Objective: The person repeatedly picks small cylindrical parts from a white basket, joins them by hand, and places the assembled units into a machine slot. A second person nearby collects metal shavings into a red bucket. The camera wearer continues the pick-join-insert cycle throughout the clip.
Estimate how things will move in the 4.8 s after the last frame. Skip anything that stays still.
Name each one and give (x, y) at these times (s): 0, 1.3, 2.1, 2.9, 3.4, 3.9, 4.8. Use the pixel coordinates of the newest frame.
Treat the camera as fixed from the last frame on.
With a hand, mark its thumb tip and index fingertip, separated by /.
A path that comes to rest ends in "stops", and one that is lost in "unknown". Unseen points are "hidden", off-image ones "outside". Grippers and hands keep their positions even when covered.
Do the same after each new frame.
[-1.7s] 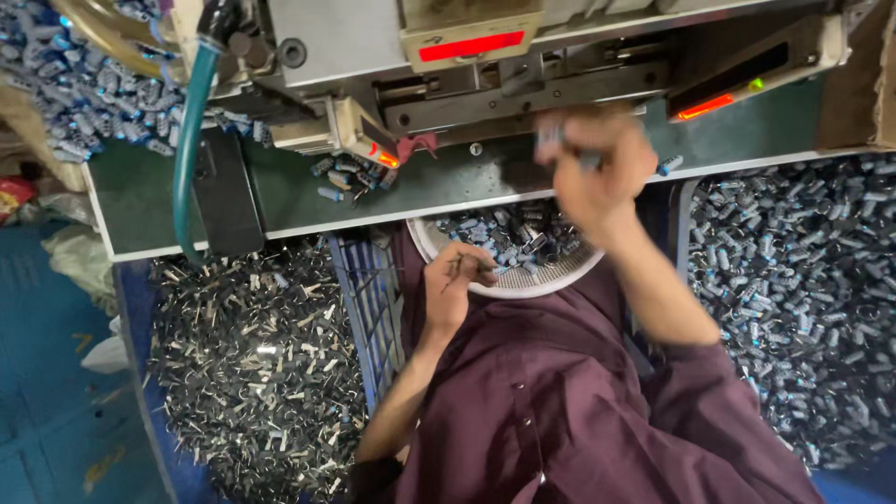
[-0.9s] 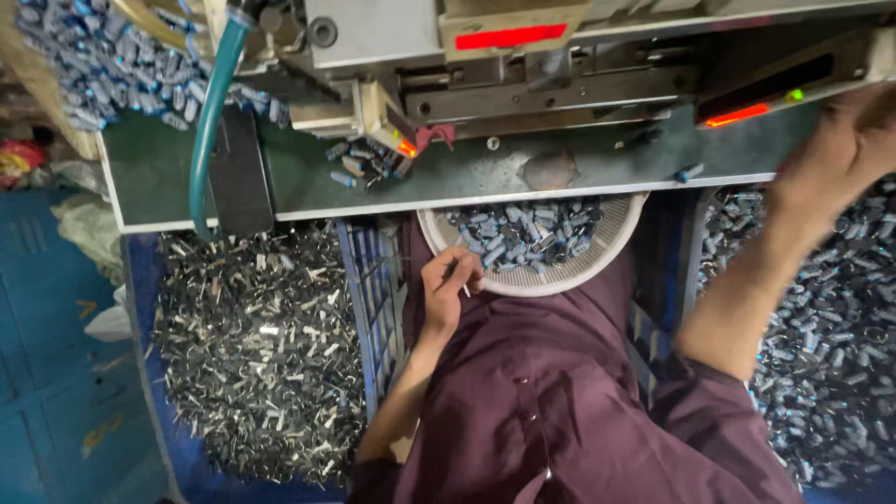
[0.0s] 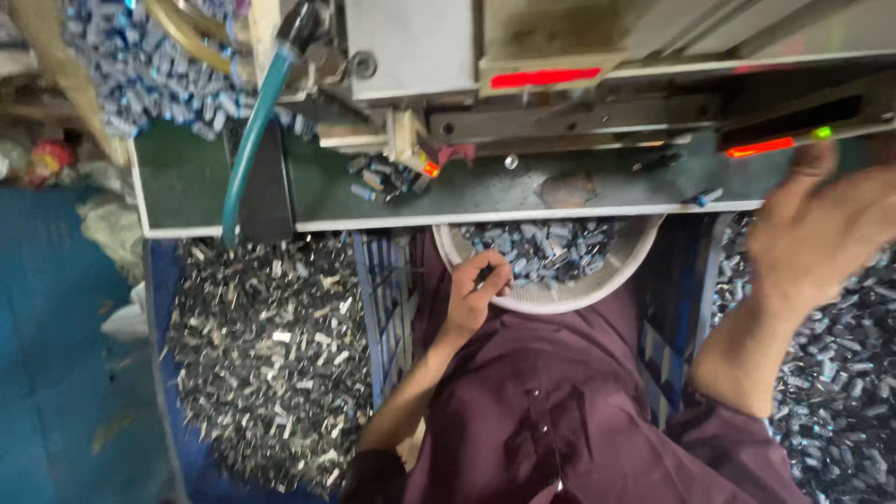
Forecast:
small blue-grey cylindrical part: hidden (527, 264) (576, 79) hidden hidden hidden hidden
small blue-grey cylindrical part: hidden hidden hidden hidden hidden (559, 267) (600, 48)
small black clip with metal tabs: (483, 274) (501, 293) hidden hidden hidden hidden hidden
left hand: (506, 268)/(507, 279) (512, 282)/(513, 269) (464, 302)/(482, 293) (524, 256)/(513, 250) (529, 250)/(522, 246) (546, 279)/(542, 260) (309, 276)/(303, 287)
right hand: (826, 154)/(893, 142) (527, 269)/(540, 253) (608, 77)/(592, 76) (792, 151)/(807, 119) (551, 261)/(548, 238) (573, 265)/(578, 257) (617, 61)/(625, 50)

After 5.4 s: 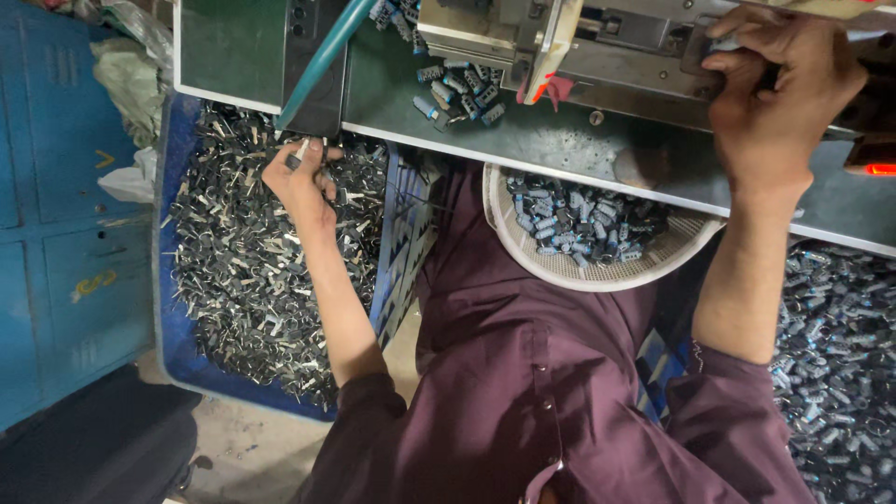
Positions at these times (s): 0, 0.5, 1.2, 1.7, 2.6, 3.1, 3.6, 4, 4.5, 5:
small blue-grey cylindrical part: hidden hidden hidden hidden hidden (590, 243) (626, 225) hidden hidden hidden
small black clip with metal tabs: (295, 158) (302, 156) (296, 165) (413, 217) (508, 249) (560, 238) (550, 244) hidden hidden hidden
left hand: (314, 136)/(318, 143) (328, 140)/(322, 146) (313, 143)/(321, 149) (436, 215)/(428, 212) (532, 264)/(534, 256) (572, 248)/(571, 230) (558, 247)/(560, 234) (545, 232)/(550, 246) (523, 224)/(525, 236) (536, 228)/(534, 242)

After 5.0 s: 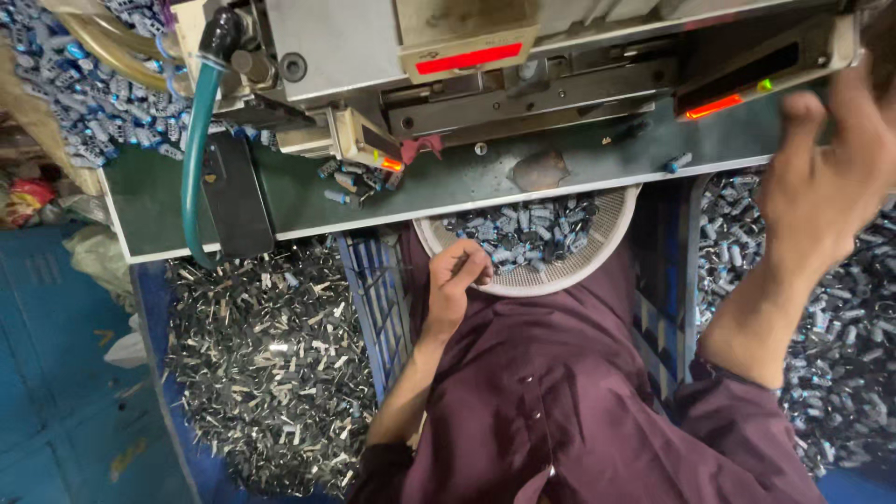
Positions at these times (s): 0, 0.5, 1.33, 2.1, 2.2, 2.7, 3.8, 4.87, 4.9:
small blue-grey cylindrical part: hidden (497, 255) (562, 147) hidden hidden hidden hidden hidden hidden
left hand: (477, 256)/(481, 269) (499, 266)/(491, 252) (425, 318)/(448, 308) (493, 275)/(491, 269) (496, 269)/(493, 264) (497, 226)/(499, 217) (472, 263)/(479, 266) (466, 249)/(477, 268) (469, 250)/(480, 268)
right hand: (808, 108)/(792, 109) (521, 265)/(510, 255) (580, 144)/(601, 143) (814, 106)/(829, 75) (818, 117)/(828, 82) (650, 206)/(655, 197) (566, 140)/(574, 129) (811, 88)/(813, 68) (817, 90)/(817, 69)

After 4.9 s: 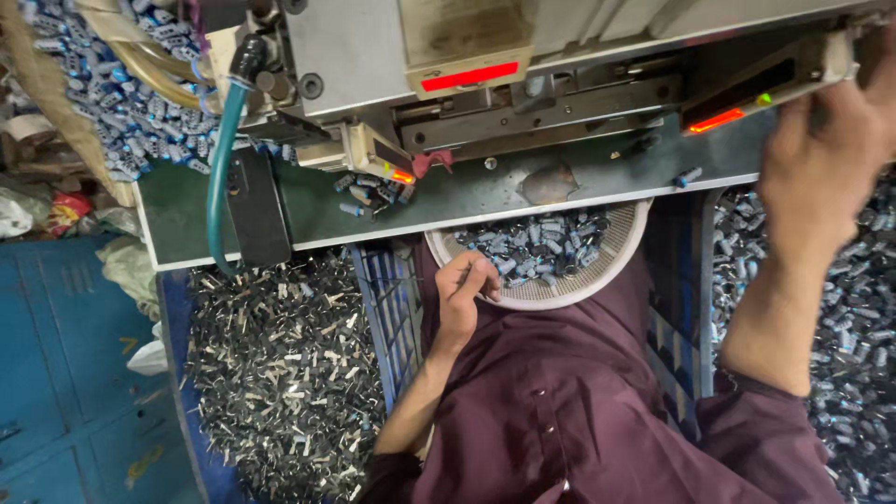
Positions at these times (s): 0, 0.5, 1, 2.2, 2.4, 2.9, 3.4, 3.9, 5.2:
small blue-grey cylindrical part: hidden hidden hidden hidden hidden hidden (547, 265) (590, 160) hidden
small black clip with metal tabs: (465, 274) (491, 284) (495, 284) hidden hidden hidden hidden hidden hidden
small black clip with metal tabs: hidden hidden hidden hidden hidden hidden (515, 269) (495, 265) (489, 301)
left hand: (480, 263)/(491, 281) (508, 286)/(489, 263) (491, 287)/(495, 270) (506, 267)/(500, 264) (521, 242)/(512, 238) (535, 274)/(532, 258) (533, 269)/(525, 258) (493, 266)/(504, 258) (494, 274)/(500, 285)
right hand: (827, 104)/(828, 83) (527, 275)/(520, 265) (514, 270)/(526, 251) unknown

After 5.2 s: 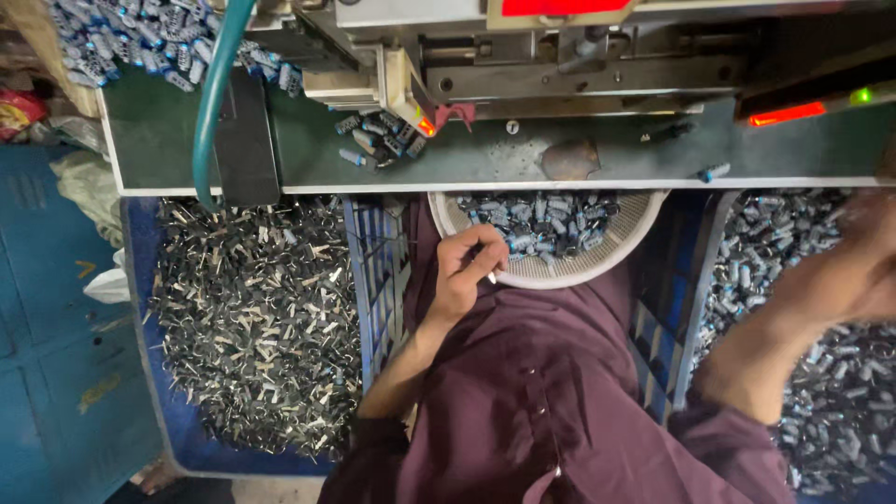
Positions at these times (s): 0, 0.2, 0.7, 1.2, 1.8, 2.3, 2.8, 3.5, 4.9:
small black clip with metal tabs: (487, 273) (489, 254) (496, 252) hidden hidden hidden hidden hidden hidden
left hand: (497, 246)/(500, 258) (515, 254)/(508, 251) (513, 254)/(510, 243) (463, 271)/(499, 274) (525, 257)/(518, 237) (540, 237)/(536, 219) (605, 219)/(601, 209) (530, 262)/(528, 251) (497, 237)/(507, 243)
right hand: (753, 191)/(772, 163) (529, 259)/(528, 235) (527, 250)/(543, 234) (633, 70)/(640, 65) unknown

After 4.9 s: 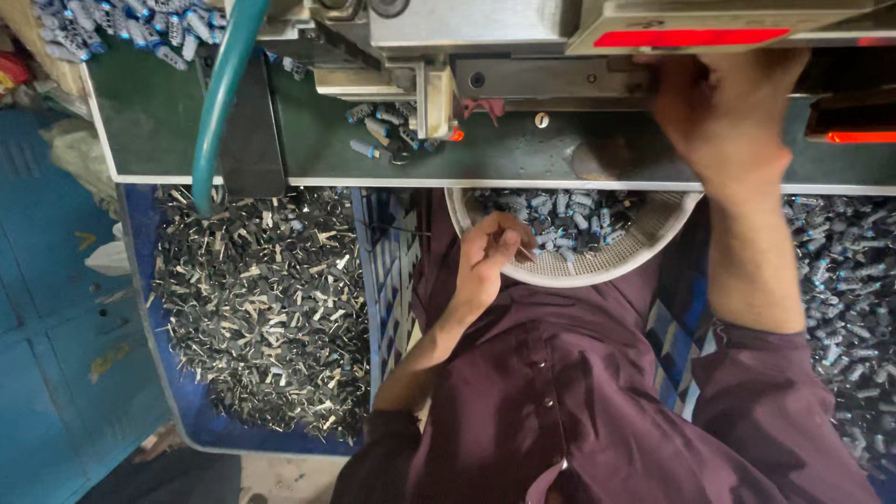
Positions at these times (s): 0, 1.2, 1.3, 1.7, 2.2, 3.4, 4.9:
small blue-grey cylindrical part: hidden hidden hidden (545, 246) (565, 227) hidden hidden
left hand: (516, 234)/(526, 239) (521, 237)/(522, 249) (520, 244)/(522, 255) (533, 255)/(518, 233) (487, 298)/(492, 282) (523, 227)/(520, 220) (564, 252)/(552, 241)

